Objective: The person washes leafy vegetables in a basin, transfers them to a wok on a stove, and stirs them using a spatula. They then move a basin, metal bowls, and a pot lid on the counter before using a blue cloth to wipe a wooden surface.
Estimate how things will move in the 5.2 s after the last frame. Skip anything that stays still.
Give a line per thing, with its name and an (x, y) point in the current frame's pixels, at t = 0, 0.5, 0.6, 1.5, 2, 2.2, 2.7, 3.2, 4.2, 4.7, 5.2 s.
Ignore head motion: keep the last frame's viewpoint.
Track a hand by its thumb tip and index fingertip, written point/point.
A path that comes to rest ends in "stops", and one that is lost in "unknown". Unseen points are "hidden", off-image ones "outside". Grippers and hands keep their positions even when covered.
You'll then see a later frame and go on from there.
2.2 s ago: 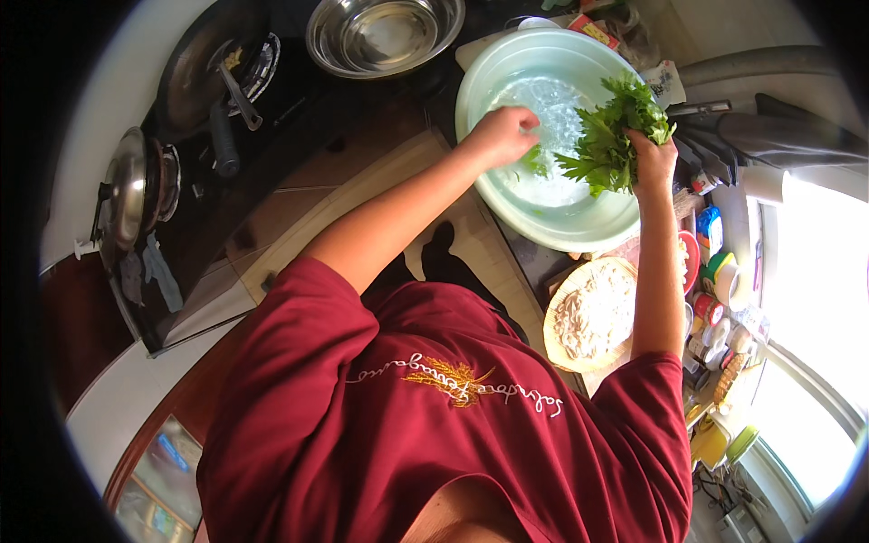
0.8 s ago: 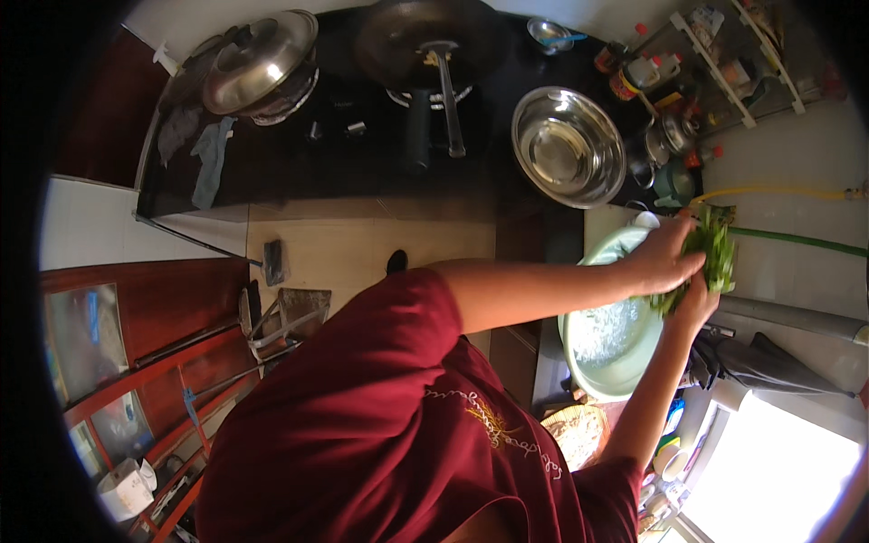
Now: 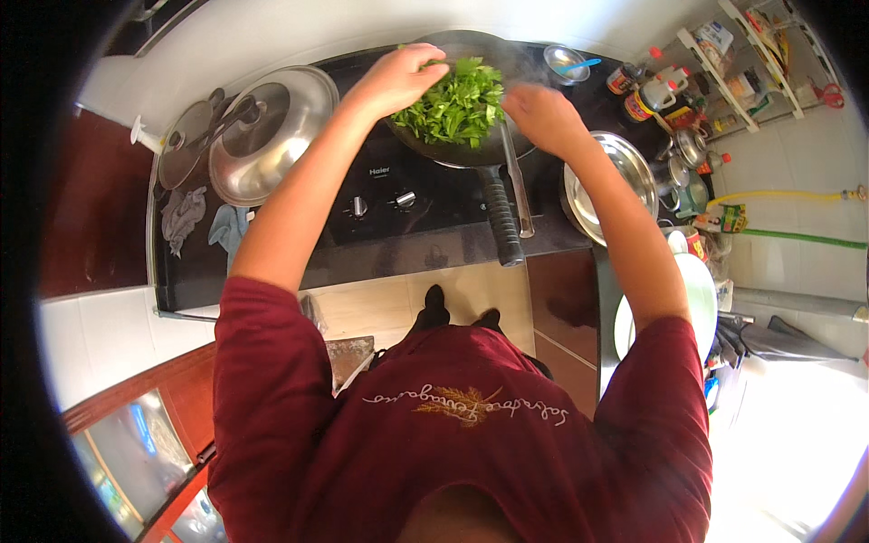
bunch of leafy greens: (451, 103) (443, 104) (443, 104) (456, 123) (445, 104) (425, 117) (431, 104) (456, 114) (462, 92) (466, 123) (479, 117)
long metal spatula: (513, 166) (548, 139) (556, 123) (568, 155) (549, 103) (507, 111) (544, 109) (541, 124) (537, 97) (550, 156) (524, 123)
left hand: (442, 69)/(439, 57) (333, 227)/(343, 217) (327, 230)/(339, 220) (336, 215)/(348, 211) (316, 232)/(327, 224) (320, 230)/(331, 224) (333, 227)/(344, 222) (325, 243)/(334, 238) (328, 240)/(337, 235) (328, 267)/(334, 263) (333, 271)/(340, 268)
right hand: (501, 107)/(511, 102) (575, 178)/(575, 189) (583, 168)/(584, 179) (615, 190)/(624, 201) (560, 127)/(553, 144) (546, 136)/(544, 156) (575, 149)/(571, 169) (587, 152)/(596, 166) (556, 132)/(553, 151) (594, 193)/(606, 207) (554, 153)/(545, 175)

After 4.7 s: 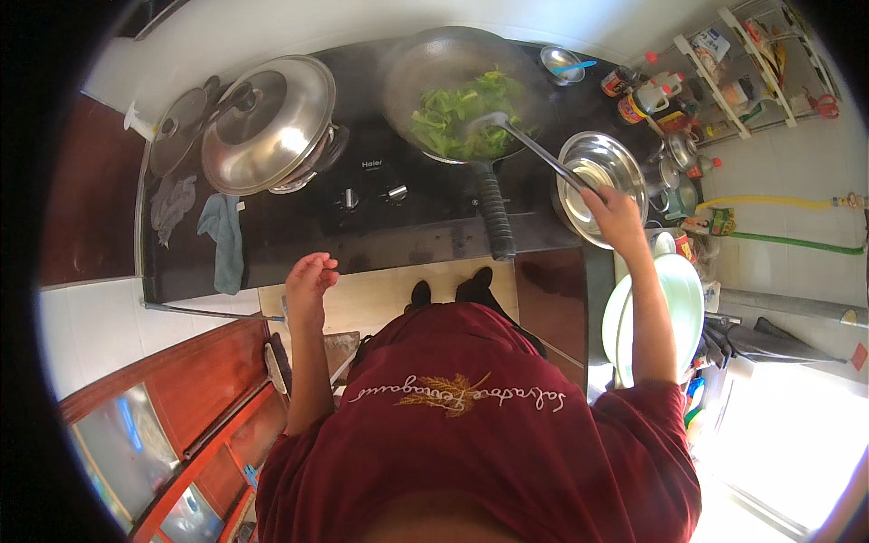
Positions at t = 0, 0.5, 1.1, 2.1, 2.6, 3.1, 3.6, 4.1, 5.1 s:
bunch of leafy greens: (464, 117) (459, 108) (467, 95) (467, 107) (463, 112) (441, 94) (457, 96) (450, 97) (458, 95)
long metal spatula: (543, 153) (513, 119) (526, 118) (487, 114) (537, 144) (522, 132) (506, 137) (510, 135) (552, 164)
left hand: (318, 259)/(324, 255) (323, 263)/(330, 261) (347, 246)/(356, 244) (341, 260)/(349, 258) (354, 254)/(362, 252) (331, 270)/(338, 267) (334, 264)/(340, 262) (345, 261)/(352, 259) (224, 113)/(228, 87)
right hand: (587, 191)/(597, 205) (547, 151)/(538, 172) (546, 163)/(539, 179) (515, 147)/(526, 161) (572, 183)/(587, 193) (563, 170)/(568, 186) (548, 182)/(561, 183) (546, 182)/(547, 193) (598, 214)/(603, 210)

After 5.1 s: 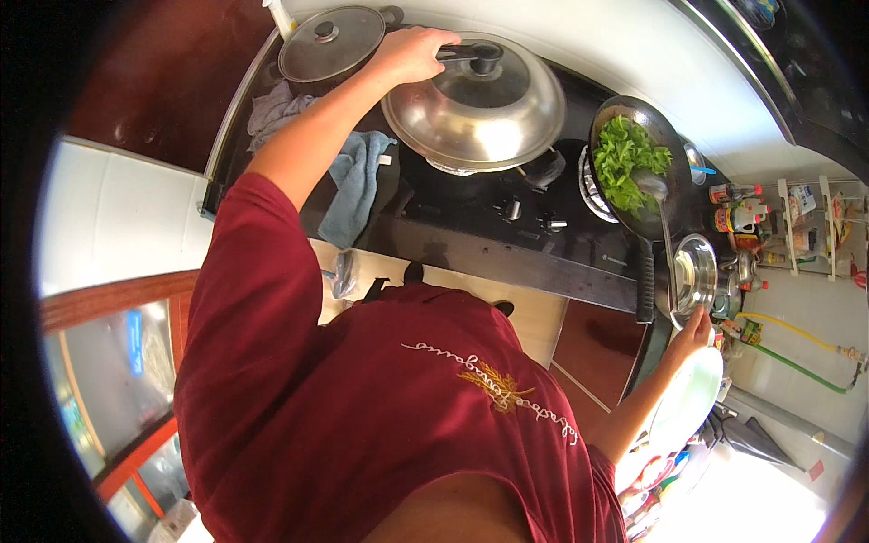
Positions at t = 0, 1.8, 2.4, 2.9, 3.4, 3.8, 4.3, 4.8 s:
domed steel lid with black knob: (474, 100) (281, 168) stops
two-handled steel wok: (474, 118) (466, 104) (463, 110) (503, 121) (536, 133) stops
left hand: (437, 61)/(455, 38) (333, 159)/(342, 158) (393, 23)/(398, 35) outside/(439, 13) outside/(503, 12) outside/(510, 5) outside/(510, 2) outside
right hand: (698, 309)/(698, 306) (573, 162)/(549, 170) (562, 166)/(540, 176) (611, 212)/(592, 214) (627, 239)/(612, 238) stops

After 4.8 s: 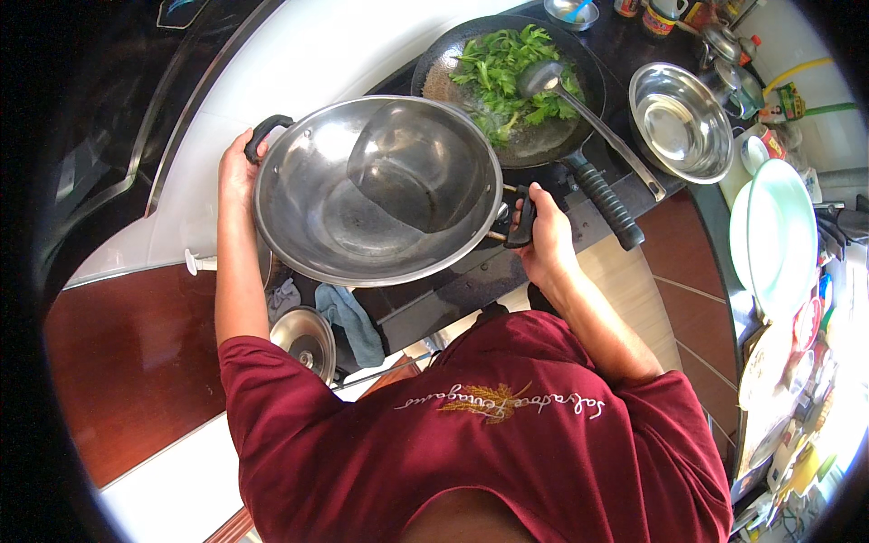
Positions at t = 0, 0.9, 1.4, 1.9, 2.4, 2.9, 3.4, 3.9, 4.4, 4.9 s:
bunch of leafy greens: (511, 77) (511, 77) (511, 77) (511, 77) (511, 77) (511, 77) (511, 77) (511, 77) (517, 88) (489, 97)
long metal spatula: (602, 128) (602, 128) (602, 128) (602, 128) (602, 128) (602, 128) (602, 128) (594, 105) (574, 70) (590, 135)
two-handled steel wok: (377, 190) (387, 188) (352, 237) (331, 269) (339, 224) (348, 211) (340, 213) stops
left hand: (250, 129)/(260, 135) (254, 158)/(264, 158) (245, 231)/(255, 226) (242, 269)/(250, 269) (259, 226)/(263, 225) (267, 205)/(274, 205) (261, 227)/(262, 223) (308, 279)/(313, 271) (340, 279)/(348, 268) (355, 262)/(364, 250)
right hand: (534, 184)/(521, 202) (535, 183)/(519, 200) (468, 213)/(464, 234) (422, 228)/(426, 248) (426, 193)/(429, 211) (435, 186)/(434, 204) (486, 184)/(502, 163) (638, 155)/(648, 139) (607, 110)/(616, 115) (627, 138)/(613, 165)

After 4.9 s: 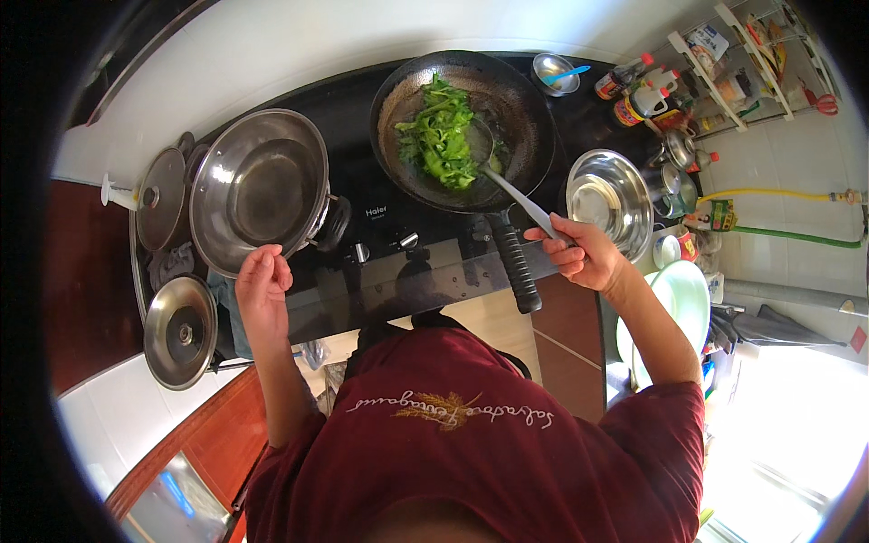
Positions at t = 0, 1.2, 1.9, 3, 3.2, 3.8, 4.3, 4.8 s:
bunch of leafy greens: (443, 132) (447, 146) (450, 141) (456, 143) (461, 140) stops
long metal spatula: (523, 201) (544, 198) (503, 132) (503, 143) (491, 167) (541, 178) (543, 182) (512, 167)
left hand: (265, 257)/(277, 247) (274, 258)/(286, 248) (279, 257)/(290, 245) (297, 244)/(309, 233) (296, 247)/(308, 235) (314, 237)/(327, 227) (312, 236)/(325, 227) (424, 264)/(434, 267)
right hand: (555, 215)/(534, 235) (582, 212)/(567, 229) (539, 176)/(543, 154) (529, 186)/(535, 171) (539, 210)/(541, 186) (582, 227)/(589, 209) (587, 231)/(585, 223) (552, 219)/(560, 204)

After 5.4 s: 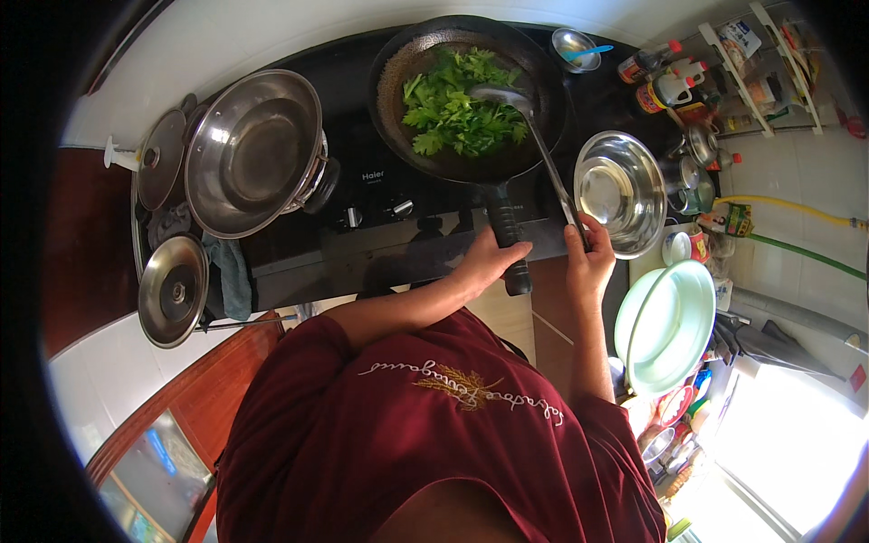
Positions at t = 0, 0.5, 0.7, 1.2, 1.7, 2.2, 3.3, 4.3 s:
long metal spatula: (547, 160) (550, 141) (555, 136) (564, 134) (563, 143) (535, 178) (534, 187) (534, 187)
two-handled steel wok: (254, 153) (254, 153) (254, 153) (254, 153) (254, 153) (254, 153) (261, 152) (312, 99)
left hand: (529, 245)/(517, 236) (515, 248)/(509, 235) (514, 247)/(508, 234) (516, 245)/(509, 237) (490, 236)/(490, 254) (244, 219)/(259, 212) (197, 95)/(202, 96) outside
right hand: (571, 228)/(582, 216) (570, 211)/(573, 201) (578, 206)/(576, 197) (585, 208)/(574, 207) (582, 223)/(579, 215) (553, 239)/(566, 226) (324, 191)/(334, 207) (437, 195)/(421, 211)

